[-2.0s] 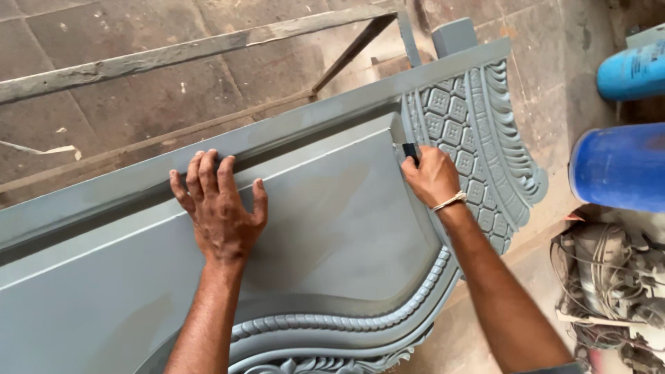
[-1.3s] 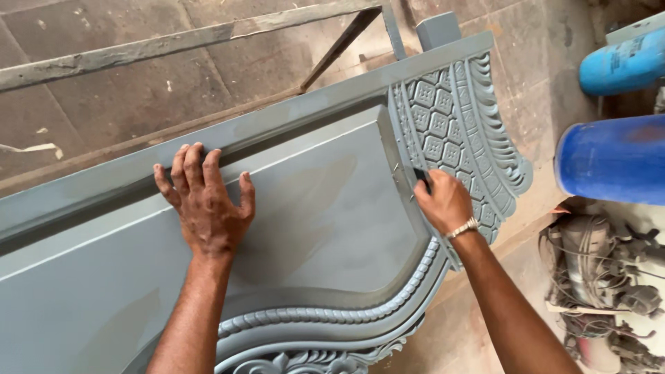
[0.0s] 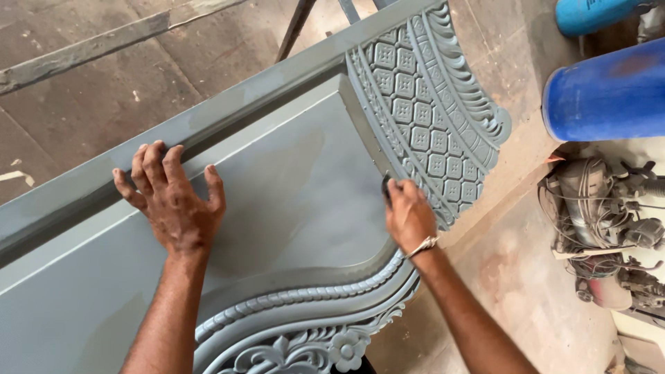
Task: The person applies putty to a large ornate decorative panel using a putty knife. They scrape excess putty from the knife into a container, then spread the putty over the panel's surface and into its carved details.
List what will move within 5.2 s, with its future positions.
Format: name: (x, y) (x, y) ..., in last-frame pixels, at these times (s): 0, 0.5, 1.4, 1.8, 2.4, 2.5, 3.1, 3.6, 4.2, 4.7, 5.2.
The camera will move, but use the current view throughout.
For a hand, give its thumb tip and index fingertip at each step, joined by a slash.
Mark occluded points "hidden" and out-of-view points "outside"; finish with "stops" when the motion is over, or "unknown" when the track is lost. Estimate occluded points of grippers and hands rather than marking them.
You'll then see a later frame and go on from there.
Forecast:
metal putty knife with black band: (387, 186) (397, 177) (463, 173) (360, 187) (345, 235) (350, 235) (368, 241) (367, 251) (388, 215) (407, 147) (389, 145)
left hand: (213, 154)/(178, 137) (211, 157)/(177, 138) (224, 174)/(211, 155) (381, 202)/(385, 199) (337, 246)/(330, 227) (341, 246)/(338, 228) (355, 242)/(358, 219) (351, 256)/(357, 233) (377, 226)/(377, 210) (394, 208)/(394, 203) (352, 227)/(353, 221)
right hand: (390, 200)/(390, 182) (396, 178)/(398, 174) (457, 166)/(448, 164) (392, 185)/(367, 180) (373, 150)/(345, 131) (390, 179)/(362, 163) (417, 181)/(389, 170) (369, 116)/(348, 95) (444, 213)/(416, 186) (411, 146)/(416, 155) (388, 150)/(402, 157)

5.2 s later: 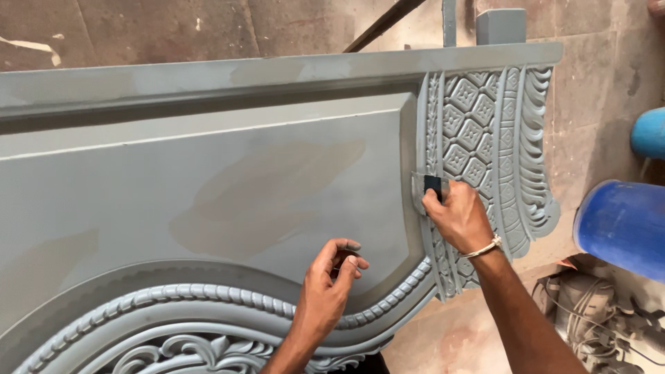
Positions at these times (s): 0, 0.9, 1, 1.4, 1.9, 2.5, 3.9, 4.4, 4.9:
metal putty knife with black band: (429, 189) (437, 253) (418, 249) (287, 259) outside outside outside outside outside
left hand: (354, 257)/(357, 250) (314, 314)/(311, 332) (302, 321)/(295, 348) outside/(187, 355) outside outside outside outside outside
right hand: (426, 193)/(436, 207) (434, 259)/(427, 259) (416, 255)/(411, 261) (290, 264)/(296, 270) outside outside outside outside outside

